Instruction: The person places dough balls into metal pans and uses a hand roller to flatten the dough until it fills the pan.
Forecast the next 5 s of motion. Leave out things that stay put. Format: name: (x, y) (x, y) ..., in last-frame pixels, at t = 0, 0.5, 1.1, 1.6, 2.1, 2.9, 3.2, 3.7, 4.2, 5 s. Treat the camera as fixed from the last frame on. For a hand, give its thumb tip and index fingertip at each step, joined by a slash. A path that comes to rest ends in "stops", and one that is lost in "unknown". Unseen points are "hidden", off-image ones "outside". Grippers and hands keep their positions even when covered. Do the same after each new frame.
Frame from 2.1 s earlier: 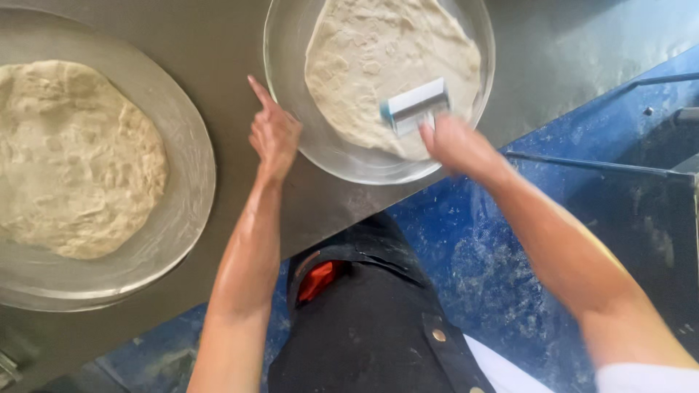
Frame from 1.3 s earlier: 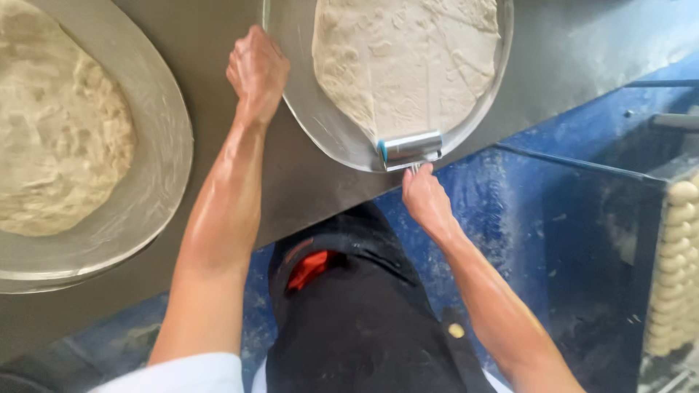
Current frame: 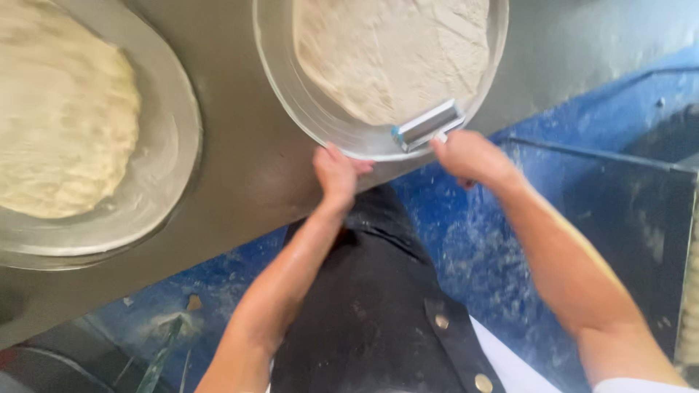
steel hand roller with blue end: (427, 126) (425, 152) (409, 166) (422, 147) (405, 63) (431, 154) (408, 68) (398, 94) (416, 67) outside
round metal pan with dough: (380, 46) (374, 63) (375, 60) (400, 45) (373, 30) (403, 44) (387, 44) (381, 40) (356, 30) (334, 11)
left hand: (332, 140)/(343, 148) (280, 84)/(283, 101) (290, 108)/(299, 130) (286, 57)/(281, 67) (291, 105)/(301, 122) (287, 61)/(282, 70) (301, 97)/(300, 112) (328, 126)/(331, 139) (279, 94)/(277, 103) (249, 87)/(226, 41)
right hand: (435, 134)/(449, 156) (431, 165)/(446, 171) (414, 181)/(428, 187) (421, 160)/(435, 165) (401, 101)/(407, 111) (435, 160)/(455, 179) (405, 95)/(414, 113) (396, 123)/(401, 151) (425, 90)/(440, 82) (341, 18)/(362, 25)

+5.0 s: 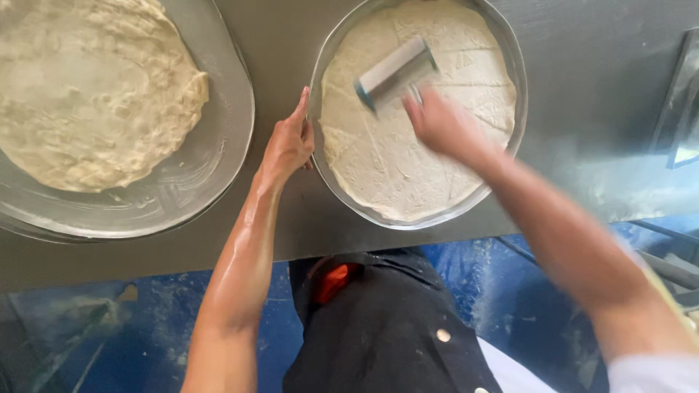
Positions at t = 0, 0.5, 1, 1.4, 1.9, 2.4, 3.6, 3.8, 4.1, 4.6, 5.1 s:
steel hand roller with blue end: (395, 74) (362, 51) (355, 55) (429, 123) (469, 94) (471, 60) (478, 240) (481, 212) (474, 161) (313, 87) (253, 0)
round metal pan with dough: (417, 109) (421, 106) (417, 106) (427, 112) (390, 92) (394, 87) (599, 20) outside stops
round metal pan with dough: hidden hidden hidden hidden hidden hidden (187, 95) (187, 95) (187, 95) outside outside
left hand: (310, 130)/(306, 86) (312, 128)/(307, 85) (310, 130)/(305, 88) (321, 125)/(314, 79) (310, 4)/outside (325, 3)/outside (513, 53)/(491, 9) (531, 52)/(510, 19) (308, 196)/(306, 180) outside outside
right hand: (410, 105)/(422, 115) (375, 75)/(389, 95) (373, 78)/(385, 112) (428, 139)/(437, 140) (485, 110)/(500, 108) (489, 78)/(502, 89) (493, 256)/(492, 260) (489, 232)/(488, 242) (481, 184)/(477, 199) (309, 128)/(319, 138) (232, 40)/(242, 52)

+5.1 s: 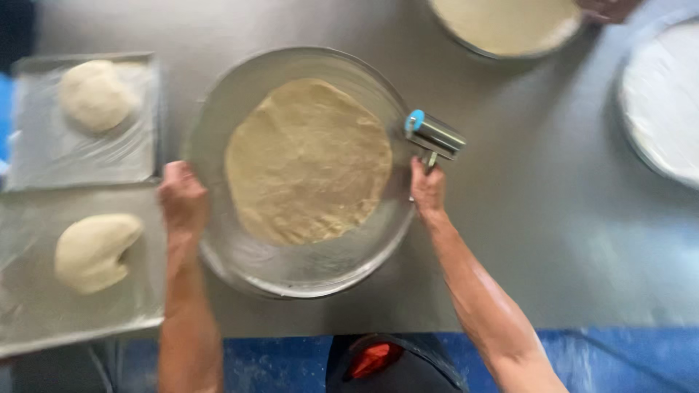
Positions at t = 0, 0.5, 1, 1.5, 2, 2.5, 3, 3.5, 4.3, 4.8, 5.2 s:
steel hand roller with blue end: (435, 135) (648, 227) (641, 241) (576, 297) (539, 293) (525, 286) (580, 233) (568, 237) (578, 233) (578, 202) (563, 310)
round metal pan with dough: (303, 171) (669, 279) outside (584, 239) (580, 242) (577, 245) (642, 261) (623, 255) (604, 226) (595, 225) (602, 229)
left hand: (184, 164)/(190, 171) (423, 181)/(418, 186) (467, 207)/(456, 192) (456, 170)/(459, 167) unknown
right hand: (417, 158)/(416, 165) (617, 240)/(603, 249) (636, 263)/(633, 267) (580, 314)/(593, 320) (542, 308)/(545, 303) (526, 308)/(537, 303) (577, 261)/(581, 262) (575, 264)/(575, 269) (572, 252)/(574, 260) (581, 231)/(580, 250) (571, 318)/(578, 334)

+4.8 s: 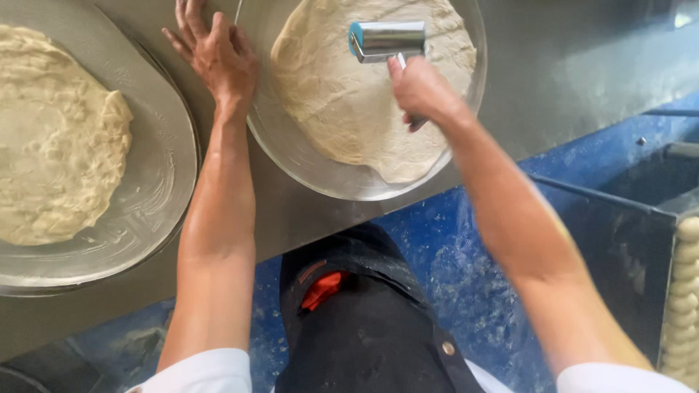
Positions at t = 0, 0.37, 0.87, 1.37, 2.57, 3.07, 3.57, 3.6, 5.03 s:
steel hand roller with blue end: (387, 40) (401, 186) (407, 178) (382, 143) (384, 147) (391, 49) (456, 137) (469, 127) (410, 177)
round metal pan with dough: (360, 79) (361, 73) (364, 79) (372, 91) (377, 97) (374, 92) (376, 86) (378, 90) (369, 82)
left hand: (235, 36)/(233, 31) (233, 32)/(233, 36) (251, 108)/(246, 108) (249, 35)/(241, 35) (261, 49)/(261, 28) (261, 122)/(260, 131) (258, 41)/(251, 44) (260, 35)/(253, 41) (251, 56)/(253, 61)
right hand: (396, 82)/(407, 107) (406, 194)/(421, 206) (412, 192)/(424, 191) (375, 159)/(384, 154) (382, 168)/(391, 167) (401, 89)/(410, 116) (468, 167)/(470, 174) (475, 155)/(479, 167) (423, 195)/(433, 217)

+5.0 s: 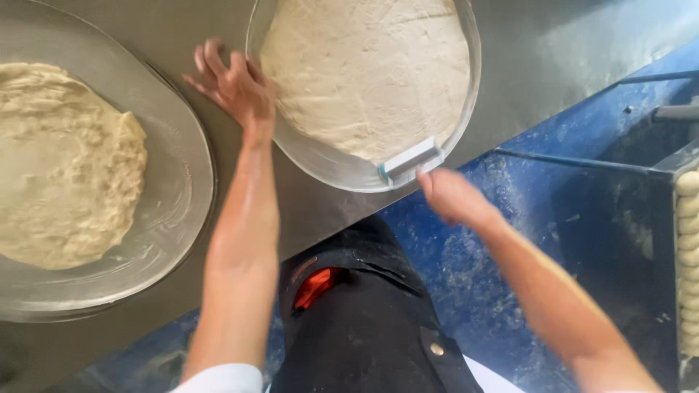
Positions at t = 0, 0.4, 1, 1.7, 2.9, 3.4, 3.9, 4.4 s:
steel hand roller with blue end: (412, 162) (398, 167) (371, 178) (398, 191) (442, 90) (410, 25) (411, 79) (443, 219)
round metal pan with dough: (363, 74) (371, 73) (360, 84) (380, 102) (367, 96) (407, 83) (415, 95) (445, 80)
left hand: (248, 62)/(250, 66) (262, 102)/(264, 111) (251, 66)/(249, 76) (275, 89)/(273, 99) (247, 65)/(248, 76) (297, 104)/(301, 118) (311, 129)/(300, 129) (355, 155)/(315, 128)
right hand: (427, 177)/(438, 198) (401, 181)/(412, 191) (370, 193)/(387, 193) (404, 201)/(420, 218) (452, 114)/(464, 103) (408, 43)/(422, 45) (418, 104)/(418, 130) (450, 241)/(450, 257)

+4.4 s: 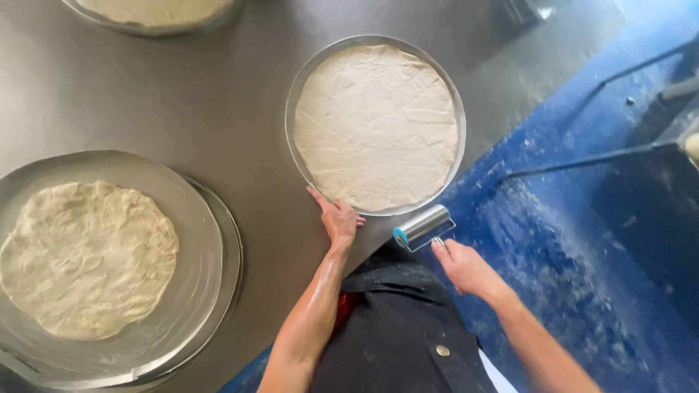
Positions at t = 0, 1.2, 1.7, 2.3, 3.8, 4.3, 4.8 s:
steel hand roller with blue end: (423, 228) hidden (331, 226) (336, 210) (314, 141) (392, 153) (417, 186)
round metal pan with dough: (375, 124) hidden hidden outside outside hidden hidden
round metal pan with dough: (96, 265) (96, 265) (107, 255) (104, 287) (329, 151) (335, 151) (340, 150)
left hand: (340, 200)/(306, 189) (317, 118)/(298, 108) (16, 351)/(19, 354) outside/(3, 378) (251, 170)/(244, 150) unknown
right hand: (434, 244)/(443, 260) (361, 166)/(380, 167) (312, 214)/(328, 219) (344, 226)/(354, 225) (328, 144)/(350, 144) (399, 152)/(423, 154) (418, 182)/(436, 182)

